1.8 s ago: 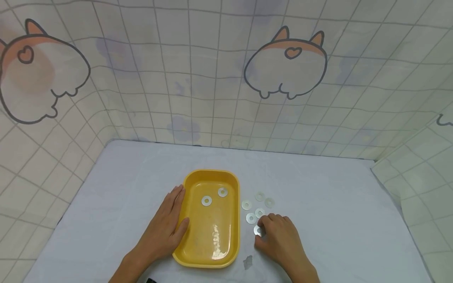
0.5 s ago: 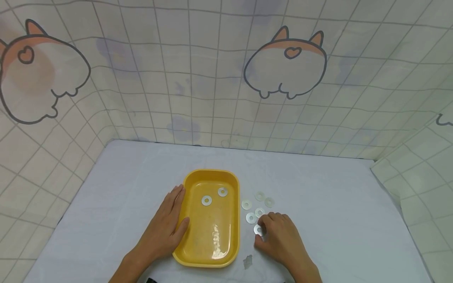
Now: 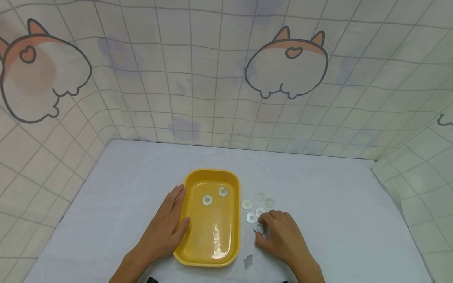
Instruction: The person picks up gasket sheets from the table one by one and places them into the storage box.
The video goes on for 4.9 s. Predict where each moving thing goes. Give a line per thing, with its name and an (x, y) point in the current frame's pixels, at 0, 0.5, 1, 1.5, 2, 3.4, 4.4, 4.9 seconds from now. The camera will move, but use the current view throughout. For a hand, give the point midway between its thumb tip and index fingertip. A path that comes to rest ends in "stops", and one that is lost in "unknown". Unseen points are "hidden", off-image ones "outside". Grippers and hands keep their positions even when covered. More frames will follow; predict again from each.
silver metal washer: (258, 228) (258, 225) (257, 222) (256, 217) (254, 211) (241, 200) (230, 193) (226, 188)
right hand: (258, 225) (257, 222) (257, 220) (256, 215) (253, 211) (239, 199) (229, 194) (225, 188)

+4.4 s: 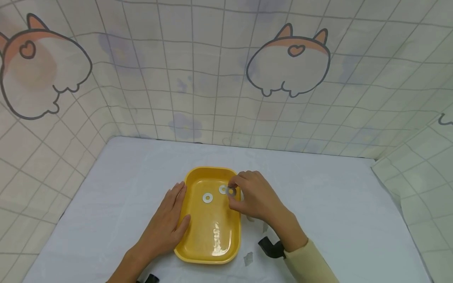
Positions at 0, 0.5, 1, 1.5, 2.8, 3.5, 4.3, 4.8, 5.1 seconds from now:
silver metal washer: (231, 191) (226, 187) (219, 184) (215, 184) (218, 188) stops
right hand: (230, 192) (226, 186) (219, 184) (215, 184) (219, 180) (238, 189) (249, 198) (256, 205) (257, 208)

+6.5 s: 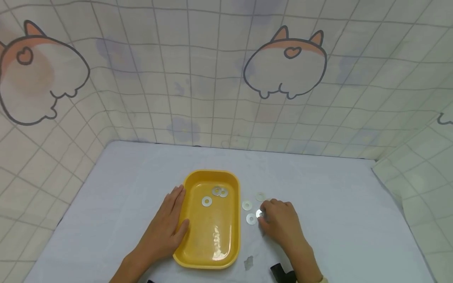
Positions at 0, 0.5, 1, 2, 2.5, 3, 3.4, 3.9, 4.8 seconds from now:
silver metal washer: (260, 214) (260, 214) (260, 214) (258, 213) (258, 211) (256, 210) (255, 209) (254, 207) (247, 200)
right hand: (258, 212) (259, 213) (259, 213) (257, 211) (257, 209) (255, 209) (254, 208) (253, 206) (245, 199)

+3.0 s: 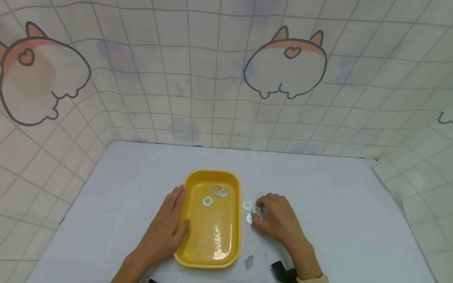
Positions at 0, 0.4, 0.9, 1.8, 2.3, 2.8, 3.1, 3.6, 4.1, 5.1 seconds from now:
silver metal washer: (256, 210) (255, 209) (254, 207) (247, 200) (240, 196) (232, 193) (230, 191) (225, 188) (217, 186) (208, 179)
right hand: (255, 209) (254, 207) (253, 206) (245, 199) (238, 195) (232, 192) (229, 190) (224, 188) (217, 185) (209, 179)

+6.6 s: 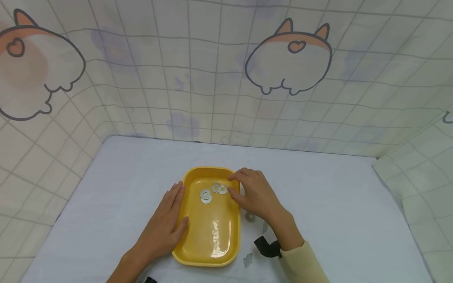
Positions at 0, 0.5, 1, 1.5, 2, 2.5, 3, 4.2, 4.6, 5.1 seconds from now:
right hand: (229, 184) (241, 191) (246, 203) (249, 210) (248, 213) stops

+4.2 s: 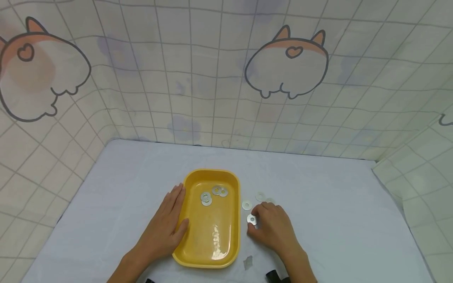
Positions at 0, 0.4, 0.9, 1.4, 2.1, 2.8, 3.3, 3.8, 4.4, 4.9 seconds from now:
silver metal washer: (252, 219) (252, 220) (252, 219) (252, 220) (252, 219) (250, 214) (249, 211) (247, 205) (245, 200) (239, 196)
right hand: (251, 217) (251, 217) (250, 217) (250, 216) (252, 216) (249, 212) (248, 208) (246, 203) (243, 198) (238, 195)

